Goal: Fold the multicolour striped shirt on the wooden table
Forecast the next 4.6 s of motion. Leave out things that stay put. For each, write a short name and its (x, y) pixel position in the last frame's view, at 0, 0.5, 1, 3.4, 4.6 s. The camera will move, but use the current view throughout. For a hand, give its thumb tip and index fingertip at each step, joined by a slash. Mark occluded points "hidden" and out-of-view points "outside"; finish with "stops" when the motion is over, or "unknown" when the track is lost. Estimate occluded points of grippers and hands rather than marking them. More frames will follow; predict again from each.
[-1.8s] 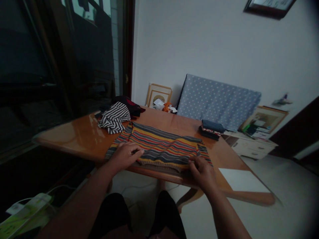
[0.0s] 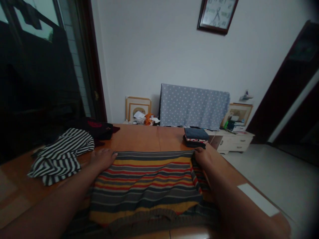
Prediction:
multicolour striped shirt: (149, 186) (148, 187) (148, 186) (149, 190) (140, 191)
left hand: (116, 154)/(114, 154) (118, 157)/(117, 152) (119, 161)/(115, 155) unknown
right hand: (196, 152)/(194, 151) (189, 164)/(191, 168) unknown

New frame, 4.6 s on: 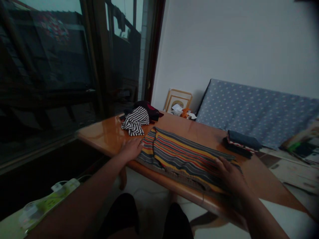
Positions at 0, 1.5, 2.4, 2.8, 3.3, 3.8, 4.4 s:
left hand: (143, 144)/(143, 140) (167, 163)/(171, 162) (171, 169)/(169, 158) (171, 169)/(169, 158) (171, 170)/(170, 159) (172, 169)/(169, 158) (225, 197)/(225, 193)
right hand: (217, 161)/(217, 158) (216, 185)/(212, 179) (202, 190)/(205, 179) (216, 191)/(221, 183) (215, 192)/(220, 184) (217, 191)/(220, 183) (251, 206)/(252, 196)

